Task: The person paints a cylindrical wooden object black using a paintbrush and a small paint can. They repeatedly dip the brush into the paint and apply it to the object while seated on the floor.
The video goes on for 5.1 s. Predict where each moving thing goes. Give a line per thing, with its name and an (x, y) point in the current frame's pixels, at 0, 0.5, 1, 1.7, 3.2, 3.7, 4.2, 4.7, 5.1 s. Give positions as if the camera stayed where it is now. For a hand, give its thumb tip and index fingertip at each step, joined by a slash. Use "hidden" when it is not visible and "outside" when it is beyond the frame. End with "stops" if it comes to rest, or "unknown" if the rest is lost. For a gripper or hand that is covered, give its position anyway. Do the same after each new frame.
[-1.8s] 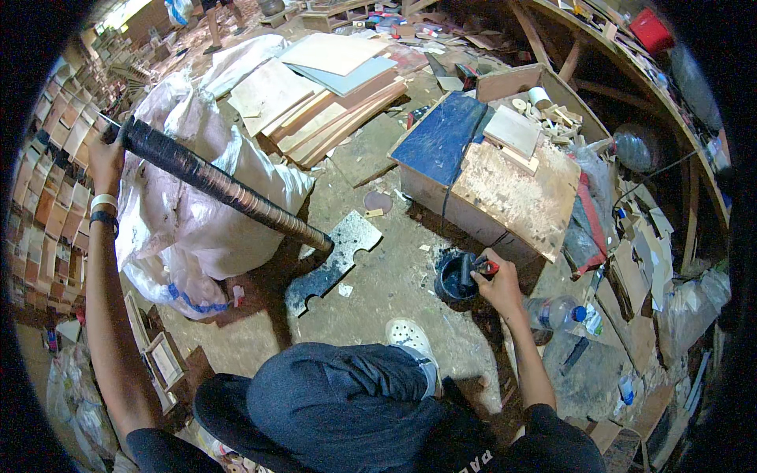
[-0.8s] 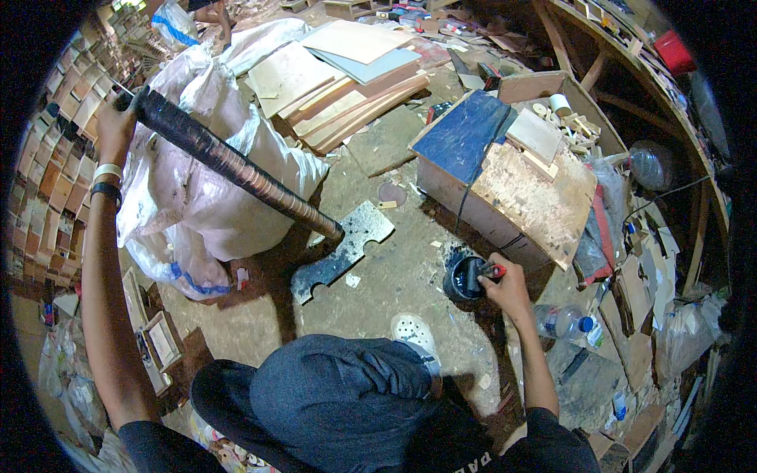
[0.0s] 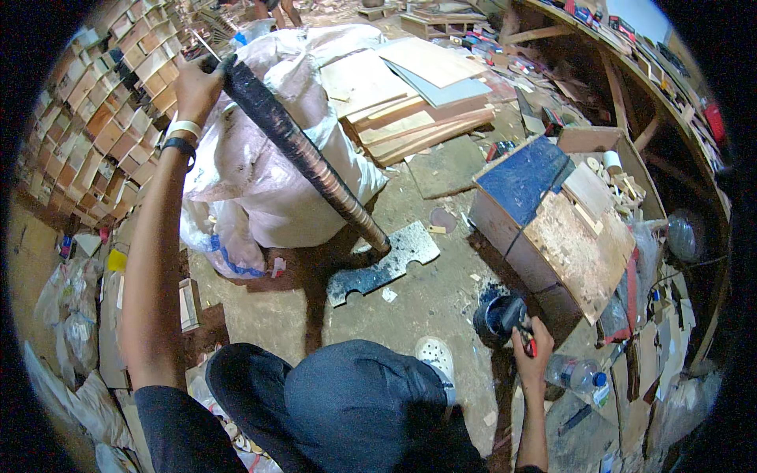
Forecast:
cylindrical stack of wooden discs: (303, 156) (306, 157) (308, 157) (304, 154) (296, 127) (307, 149) stops
thin metal rod: (207, 47) (211, 34) (223, 28) (211, 1) (232, 17) (233, 22) (232, 27) hidden hidden
red-handled paintbrush: (522, 326) (527, 327) (417, 207) (369, 189) (301, 183) (367, 234) (397, 264) (390, 250) (393, 228)
left hand: (230, 56)/(219, 67) (237, 53)/(225, 62) (248, 49)/(239, 53) (253, 48)/(243, 56) (254, 49)/(246, 49) (254, 46)/(245, 49) (246, 54)/(242, 50) (248, 42)/(239, 46) (246, 42)/(240, 42)
right hand: (516, 331)/(528, 326) (526, 324)/(535, 327) (414, 221)/(426, 210) (360, 194)/(369, 183) (311, 198)/(300, 190) (373, 243)/(365, 233) (400, 267)/(394, 259) (387, 254)/(386, 246) (393, 239)/(393, 230)

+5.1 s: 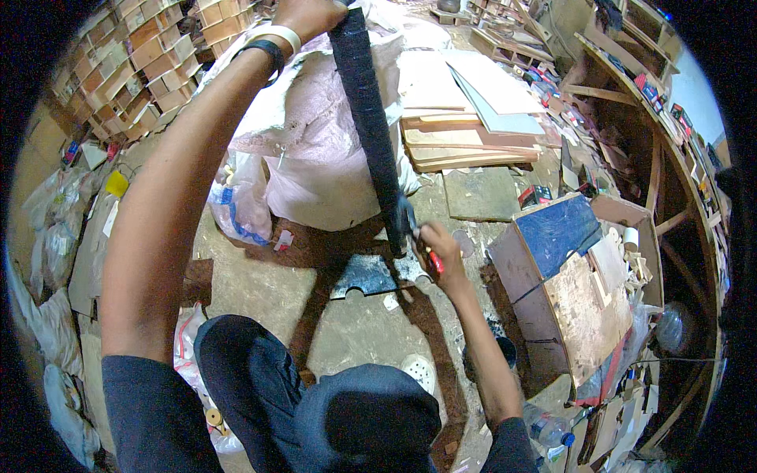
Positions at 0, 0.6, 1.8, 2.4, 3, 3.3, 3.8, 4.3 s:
cylindrical stack of wooden discs: (371, 132) (371, 134) (343, 133) (327, 130) (322, 134) (319, 139) stops
red-handled paintbrush: (421, 240) (429, 244) (433, 265) (431, 259) (437, 264) (437, 181) (437, 232) (440, 254)
left hand: outside outside/(319, 1) outside outside outside outside outside outside
right hand: (417, 251)/(421, 242) (424, 254)/(431, 248) (428, 268)/(433, 271) (424, 251)/(429, 251) (426, 261)/(430, 259) (432, 201)/(439, 196) (432, 237)/(438, 233) (433, 256)/(435, 250)

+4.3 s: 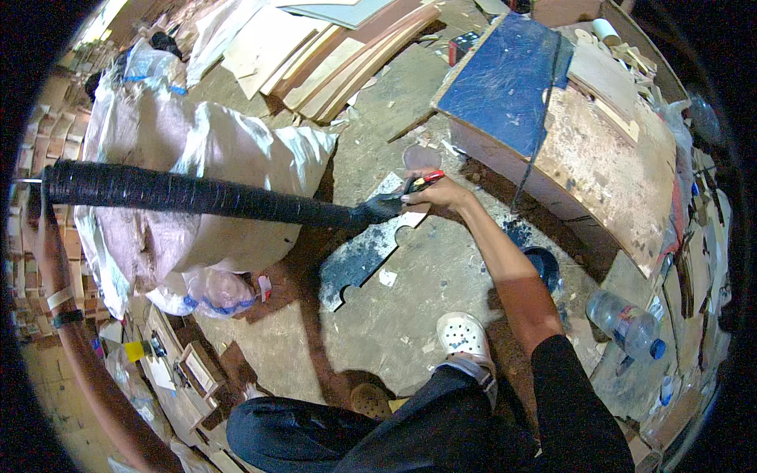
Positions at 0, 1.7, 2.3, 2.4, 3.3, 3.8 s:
cylindrical stack of wooden discs: (207, 197) (198, 197) (185, 214) (183, 214) (153, 205) (163, 216)
thin metal rod: (28, 181) hidden hidden hidden (48, 163) (47, 175)
red-handled paintbrush: (402, 193) (323, 186) (265, 198) (231, 195) (189, 282) (297, 244)
left hand: (45, 200)/(41, 185) (57, 189)/(59, 177) (69, 186)/(72, 183) (70, 185)/(74, 182) (82, 170)/(81, 174) (83, 179)/(85, 183)
right hand: (396, 201)/(394, 192) (305, 195)/(308, 171) (266, 209)/(268, 192) (229, 207)/(228, 188) (184, 283)/(177, 274) (310, 255)/(304, 240)

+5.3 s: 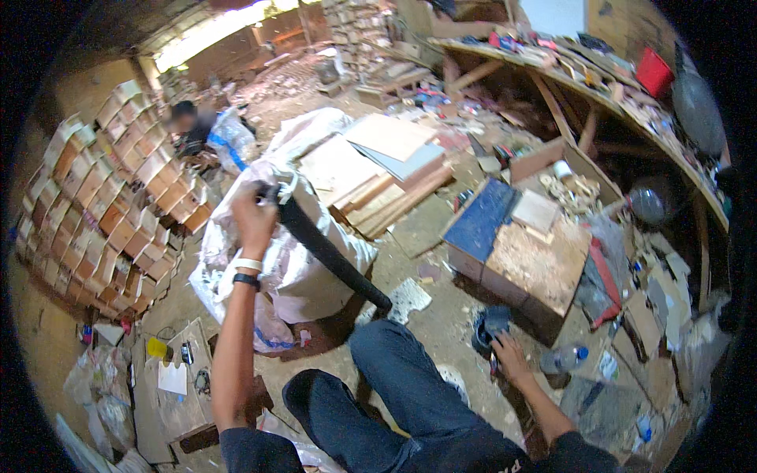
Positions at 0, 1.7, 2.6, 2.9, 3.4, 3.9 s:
cylindrical stack of wooden discs: (328, 254) (435, 85) (267, 116) (254, 132) (246, 133) (261, 100)
left hand: (268, 196)/(265, 188) (302, 183)/(305, 178) (235, 221)/(237, 224) (255, 233)/(247, 217) (254, 215)/(246, 210) (272, 175)/(265, 166)

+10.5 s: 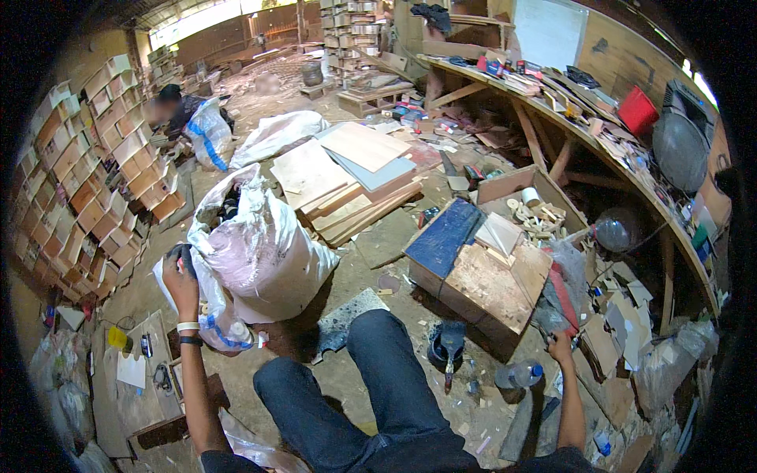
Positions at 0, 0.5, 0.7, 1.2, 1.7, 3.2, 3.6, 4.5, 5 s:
thin metal rod: (518, 274) (502, 281) (508, 270) (502, 268) (483, 267) hidden hidden (455, 244) hidden
large white woven sack: (263, 254) (263, 254) (263, 254) (263, 254) (265, 252) (267, 233) (260, 247) (265, 229) (265, 229)
left hand: (183, 253)/(183, 246) (186, 248)/(188, 248) (183, 239)/(188, 246) (185, 232)/(191, 244) (213, 225)/(210, 229) (196, 183)/(198, 183) (210, 199)/(208, 198) (177, 435)/(176, 432) outside
right hand: (549, 341)/(549, 335) (550, 341)/(554, 336) (551, 346)/(559, 332) (543, 341)/(552, 334) (408, 225)/(419, 205) (262, 235)/(255, 220) (228, 213)/(231, 203) (450, 210)/(453, 200) (487, 246)/(493, 231)

